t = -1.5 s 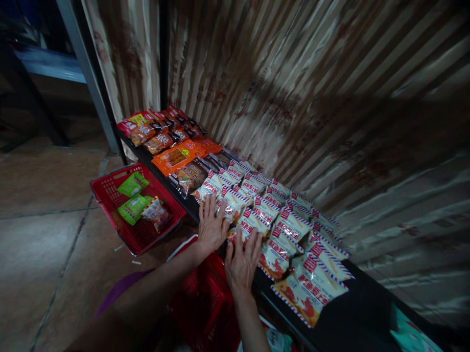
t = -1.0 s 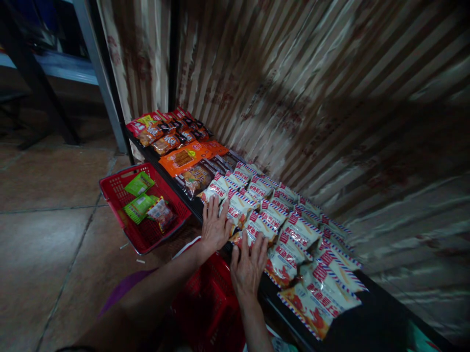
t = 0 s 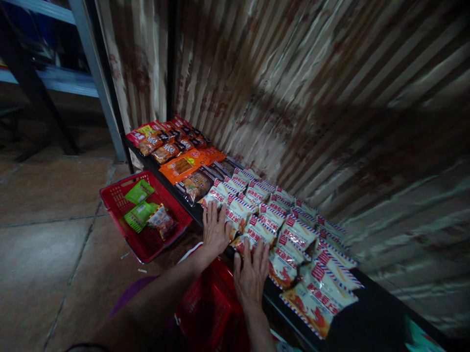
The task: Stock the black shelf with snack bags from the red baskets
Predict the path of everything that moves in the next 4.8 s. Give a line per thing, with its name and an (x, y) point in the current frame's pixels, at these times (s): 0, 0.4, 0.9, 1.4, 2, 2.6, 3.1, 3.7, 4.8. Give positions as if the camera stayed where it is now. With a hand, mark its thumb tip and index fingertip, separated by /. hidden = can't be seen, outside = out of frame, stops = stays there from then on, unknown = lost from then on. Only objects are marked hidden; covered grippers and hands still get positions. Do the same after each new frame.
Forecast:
left hand: (227, 223)/(224, 205) (226, 224)/(223, 207) (226, 227)/(225, 210) (227, 227)/(225, 209) (215, 211)/(210, 197) (187, 189)/(183, 180) (180, 184)/(176, 178) (179, 183)/(176, 178) (176, 182)/(171, 178)
right hand: (238, 254)/(248, 239) (236, 259)/(241, 241) (238, 258)/(242, 241) (239, 267)/(244, 248) (228, 235)/(233, 216) (193, 166)/(194, 159) (187, 158)/(189, 154) (188, 158)/(192, 156) (170, 164)/(172, 156)

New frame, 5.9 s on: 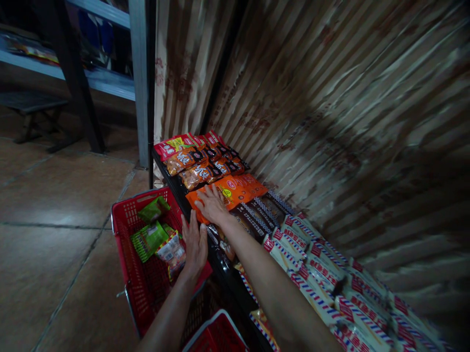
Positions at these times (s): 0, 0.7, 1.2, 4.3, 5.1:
right hand: (196, 201)/(197, 191) (210, 213)/(211, 193) (208, 214)/(207, 198) outside outside

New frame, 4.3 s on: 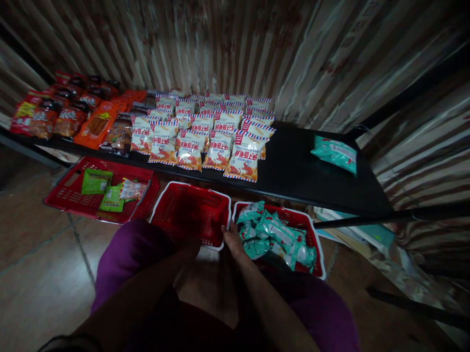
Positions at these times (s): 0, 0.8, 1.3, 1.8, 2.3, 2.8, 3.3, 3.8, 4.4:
right hand: (224, 226)/(230, 220) (207, 222)/(208, 211) (213, 223)/(212, 215) (238, 244)/(234, 237) (244, 233)/(240, 227) (262, 243)/(255, 238) (275, 251)/(265, 244) (290, 244)/(277, 233) (266, 178)/(270, 160)

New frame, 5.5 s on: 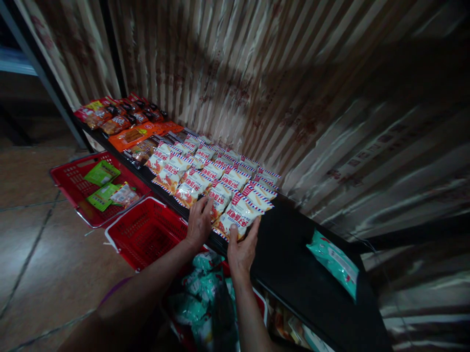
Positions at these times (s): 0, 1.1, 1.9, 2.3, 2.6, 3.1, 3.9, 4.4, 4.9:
left hand: (208, 211)/(214, 199) (209, 210)/(212, 196) (215, 217)/(220, 205) (227, 230)/(231, 215) (232, 232)/(234, 214) (232, 232)/(233, 213) (250, 296)/(263, 293) (240, 316)/(254, 316) (216, 308)/(231, 301)
right hand: (235, 225)/(258, 218) (234, 226)/(257, 218) (235, 227)/(255, 218) (238, 229)/(259, 221) (242, 230)/(263, 224) (243, 229)/(263, 225) (266, 312)/(278, 288) (262, 316)/(254, 292) (253, 332)/(245, 306)

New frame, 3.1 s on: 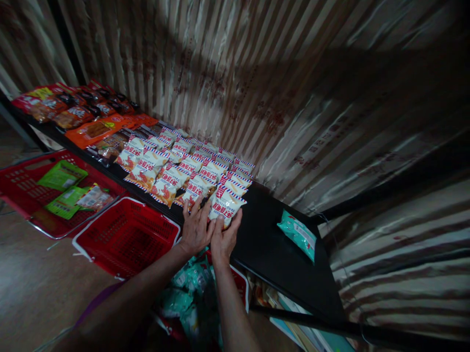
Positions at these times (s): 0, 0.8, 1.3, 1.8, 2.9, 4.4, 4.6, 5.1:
teal snack bag: hidden hidden hidden hidden (209, 296) (235, 289) (235, 290) (241, 279)
left hand: (213, 220)/(213, 203) (231, 276)/(242, 271) (225, 296)/(237, 294) (203, 294)/(217, 285) unknown
right hand: (223, 217)/(241, 211) (245, 287)/(255, 264) (243, 291)/(235, 272) (236, 307)/(228, 286) (211, 312)/(211, 279) (242, 288)/(231, 282) (243, 287)/(232, 280) (246, 286)/(240, 267)

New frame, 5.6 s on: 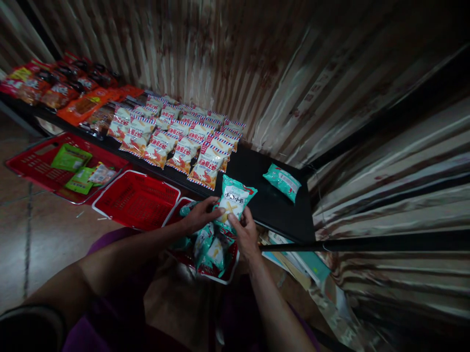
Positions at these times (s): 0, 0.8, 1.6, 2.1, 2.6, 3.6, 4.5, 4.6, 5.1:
teal snack bag: (234, 202) (234, 197) (240, 197) (243, 194) (251, 192) (250, 202) (251, 193) (248, 190) (244, 184)
left hand: (224, 210)/(224, 205) (230, 192)/(228, 198) (234, 199)/(230, 192) (232, 198)/(230, 188) (241, 199)/(241, 189) (243, 214)/(249, 210) (248, 199)/(245, 192) (247, 195)/(243, 188) (240, 191)/(237, 186)
right hand: (230, 217)/(235, 202) (234, 216)/(242, 202) (241, 214)/(248, 201) (242, 214)/(252, 200) (241, 218)/(256, 199) (258, 213)/(264, 201) (252, 207)/(267, 196) (250, 207)/(264, 194) (247, 205)/(254, 191)

